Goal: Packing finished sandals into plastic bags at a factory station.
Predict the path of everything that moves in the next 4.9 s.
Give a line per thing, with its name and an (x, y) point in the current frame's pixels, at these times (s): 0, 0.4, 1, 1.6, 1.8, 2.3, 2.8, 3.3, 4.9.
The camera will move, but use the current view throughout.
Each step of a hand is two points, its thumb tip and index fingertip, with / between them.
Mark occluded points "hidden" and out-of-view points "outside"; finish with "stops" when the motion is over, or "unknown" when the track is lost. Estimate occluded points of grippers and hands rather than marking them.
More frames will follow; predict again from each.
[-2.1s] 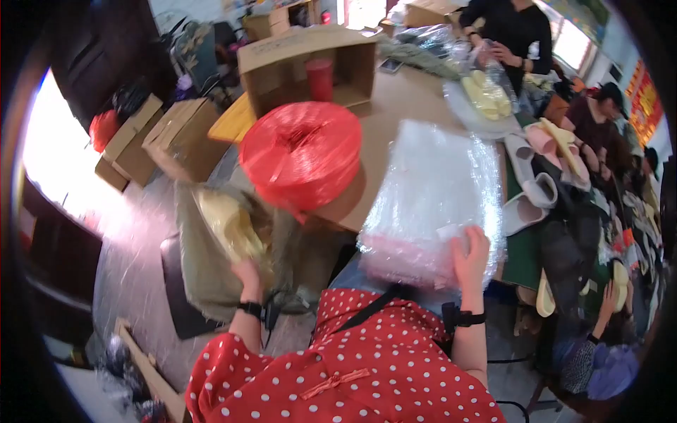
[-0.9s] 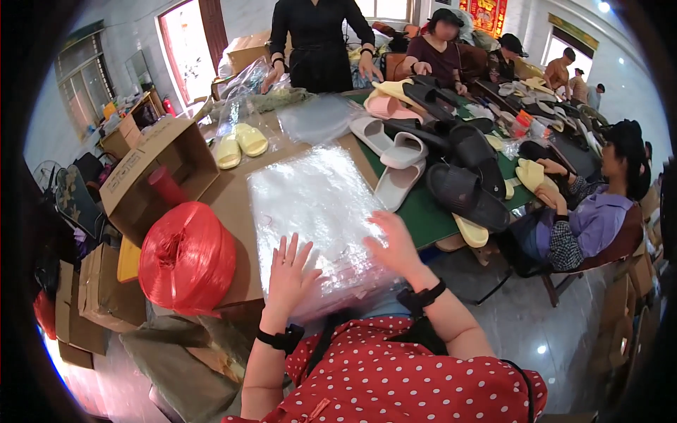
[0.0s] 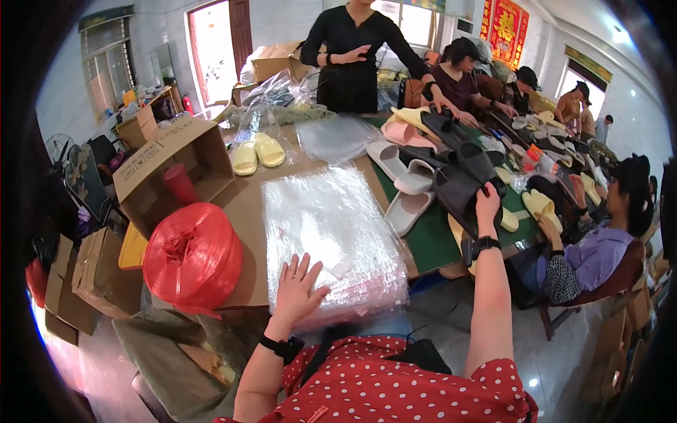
pair of black sandals: (468, 188) (380, 216) (339, 247) (351, 241) (365, 234) (330, 260) (366, 244) (352, 256) (426, 249)
left hand: (326, 289)/(318, 264) (326, 289)/(318, 265) (322, 290)/(314, 268) (327, 290)/(318, 266) (327, 288)/(319, 265) (321, 292)/(318, 273) (327, 289)/(318, 265) (324, 290)/(316, 268) (312, 254)/(318, 251)
right hand: (477, 188)/(483, 182) (402, 210)/(410, 200) (334, 247)/(347, 239) (348, 235)/(359, 239) (362, 226)/(372, 232) (330, 255)/(340, 256) (366, 236)/(376, 240) (352, 250)/(362, 253) (433, 258)/(432, 249)

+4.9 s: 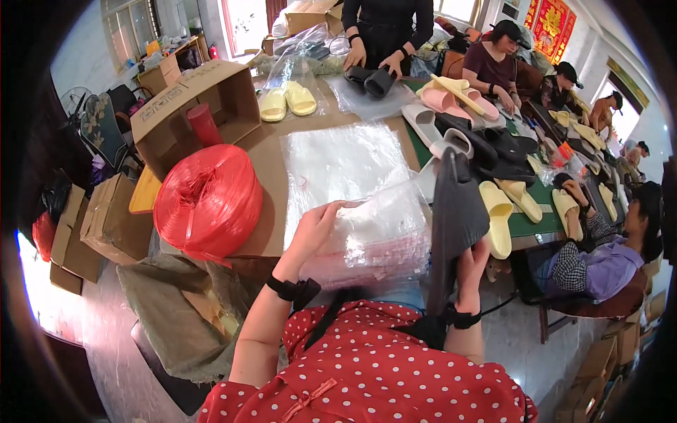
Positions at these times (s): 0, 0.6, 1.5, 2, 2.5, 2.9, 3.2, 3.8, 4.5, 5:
pair of black sandals: (457, 222) (399, 246) (364, 189) (355, 180) (353, 185) (357, 186) (357, 186) (357, 186) (357, 186) (365, 194)
clear plastic bag: (358, 203) (342, 182) (364, 194) (358, 193) (354, 199) (357, 197) (357, 198) (356, 199) (358, 202) (362, 203)
left hand: (338, 209)/(344, 206) (348, 204)/(355, 186) (375, 246)/(396, 225) (352, 246)/(368, 220) (321, 248)/(309, 217) (295, 239)/(301, 223) (299, 241)/(302, 223) (301, 244)/(305, 225) (291, 227)/(292, 222) (309, 237)/(310, 234)
right hand: (462, 233)/(462, 223) (405, 251)/(416, 250) (362, 199)/(368, 198) (350, 178)/(360, 178) (347, 245)/(347, 215) (352, 234)/(347, 212) (362, 278)/(353, 261) (402, 227)/(409, 207) (407, 232)/(417, 214) (419, 239)/(419, 230)

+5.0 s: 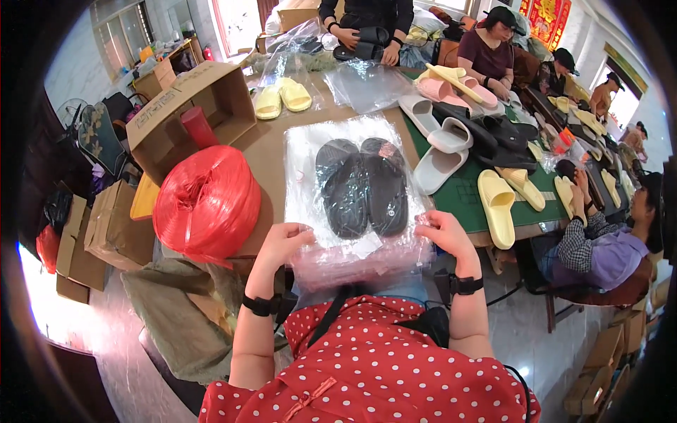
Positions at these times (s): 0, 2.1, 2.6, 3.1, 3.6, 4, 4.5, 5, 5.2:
pair of black sandals: (363, 188) (350, 180) (350, 180) (351, 183) (352, 178) (366, 162) (365, 166) (342, 177) (219, 184)
clear plastic bag: (360, 198) (352, 185) (352, 185) (351, 185) (352, 180) (366, 162) (361, 166) (344, 174) (218, 184)
left hand: (309, 234)/(310, 231) (349, 227)/(343, 201) (346, 227)/(333, 198) (339, 217)/(308, 202) (339, 222)/(312, 197) (335, 222)/(306, 191) (337, 231)/(340, 215) (334, 243)/(331, 223) (243, 250)/(229, 236)
right hand: (420, 231)/(420, 222) (373, 220)/(388, 193) (372, 220)/(390, 192) (379, 210)/(401, 196) (389, 216)/(400, 196) (395, 215)/(407, 203) (402, 211)/(421, 204) (369, 236)/(389, 225) (378, 225)/(386, 211)

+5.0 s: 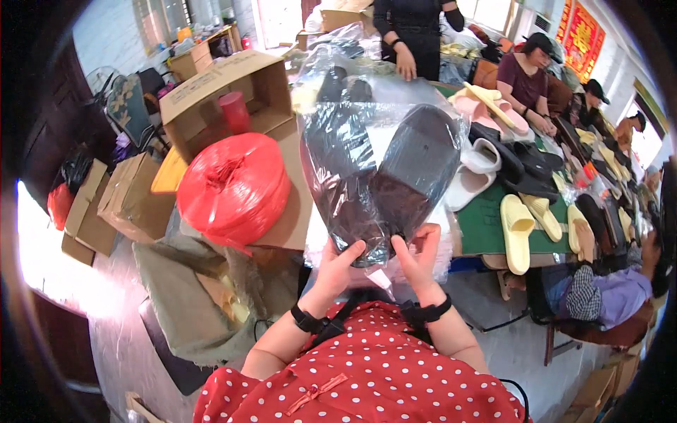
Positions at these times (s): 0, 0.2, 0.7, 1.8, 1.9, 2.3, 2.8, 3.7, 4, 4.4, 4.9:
pair of black sandals: (376, 180) (253, 169) (203, 270) hidden hidden hidden hidden hidden hidden hidden hidden
clear plastic bag: (378, 178) (251, 169) (203, 270) hidden hidden hidden hidden hidden hidden hidden hidden
pair of yellow sandals: hidden hidden hidden (526, 197) (526, 197) (526, 197) (521, 191) (391, 203) (391, 201) (390, 202) (418, 195)
left hand: (358, 243)/(357, 224) (267, 238)/(254, 222) (228, 287)/(217, 288) (196, 261)/(183, 259) (223, 238)/(212, 231) (359, 236)/(361, 210) (361, 239)/(360, 213) stops
right hand: (393, 241)/(413, 233) (403, 232)/(412, 220) (415, 228)/(420, 221) (413, 229)/(417, 224) (413, 229)/(416, 223) (511, 210)/(531, 209) (513, 187)/(536, 192) (390, 199)/(402, 184) (391, 202)/(402, 188) (388, 198)/(400, 192) (419, 187)/(425, 193)

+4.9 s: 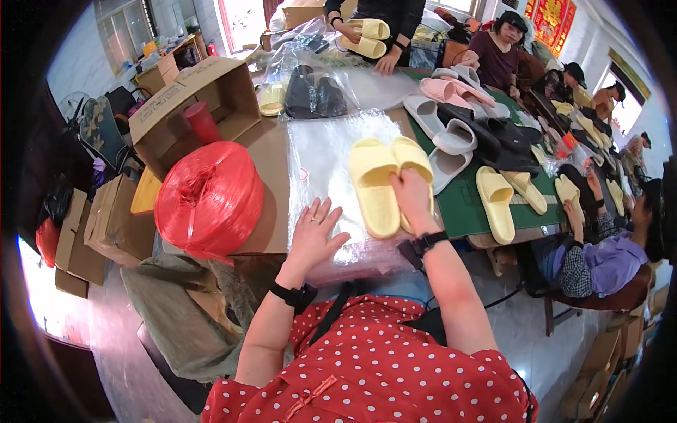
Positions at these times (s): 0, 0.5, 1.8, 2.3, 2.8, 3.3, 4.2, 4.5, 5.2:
pair of yellow sandals: (390, 184) (474, 209) (455, 215) (456, 216) (457, 216) (467, 216) (394, 248) (396, 246) (350, 181)
clear plastic bag: (338, 185) (338, 185) (353, 189) (353, 187) (351, 190) (354, 191) (344, 181) (343, 180) (357, 188)
left hand: (345, 236)/(337, 209) (361, 249)/(360, 217) (356, 235)/(354, 219) (363, 262)/(362, 224) (350, 222)/(351, 219) (346, 215)/(343, 214) (350, 205)/(353, 205) (352, 200)/(358, 193) (376, 239)/(394, 217)
right hand: (392, 176)/(399, 181) (480, 213)/(478, 203) (461, 219)/(461, 210) (460, 219)/(459, 211) (462, 221)/(461, 211) (469, 223)/(468, 212) (412, 252)/(411, 242) (413, 249)/(417, 245) (359, 210)/(357, 196)

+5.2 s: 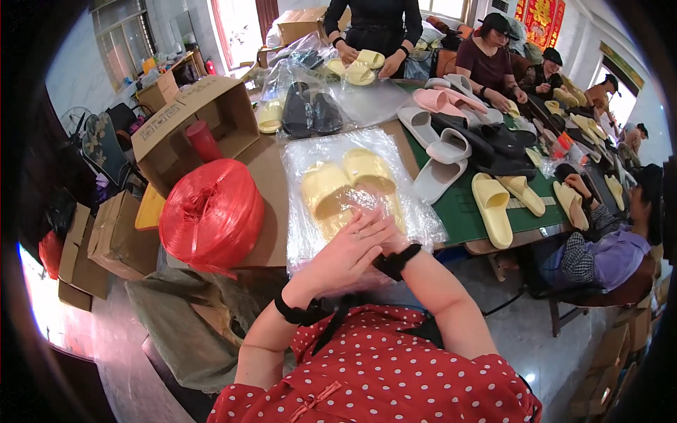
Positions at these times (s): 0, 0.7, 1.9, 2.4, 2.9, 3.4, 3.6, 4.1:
pair of yellow sandals: (351, 194) (337, 191) (348, 177) (356, 190) stops
clear plastic bag: (358, 201) (348, 206) (352, 184) (357, 204) stops
left hand: (376, 249)/(394, 227) (292, 250)/(284, 227) (284, 215)/(291, 215) (298, 246)/(297, 232) (341, 236)/(334, 211) (338, 230)/(310, 209) (340, 230)/(315, 209) (341, 230)/(320, 207)
right hand: (361, 221)/(359, 209) (383, 302)/(378, 301) (425, 183)/(421, 184) (430, 218)/(425, 211) (360, 234)/(363, 208) (385, 217)/(397, 208) stops

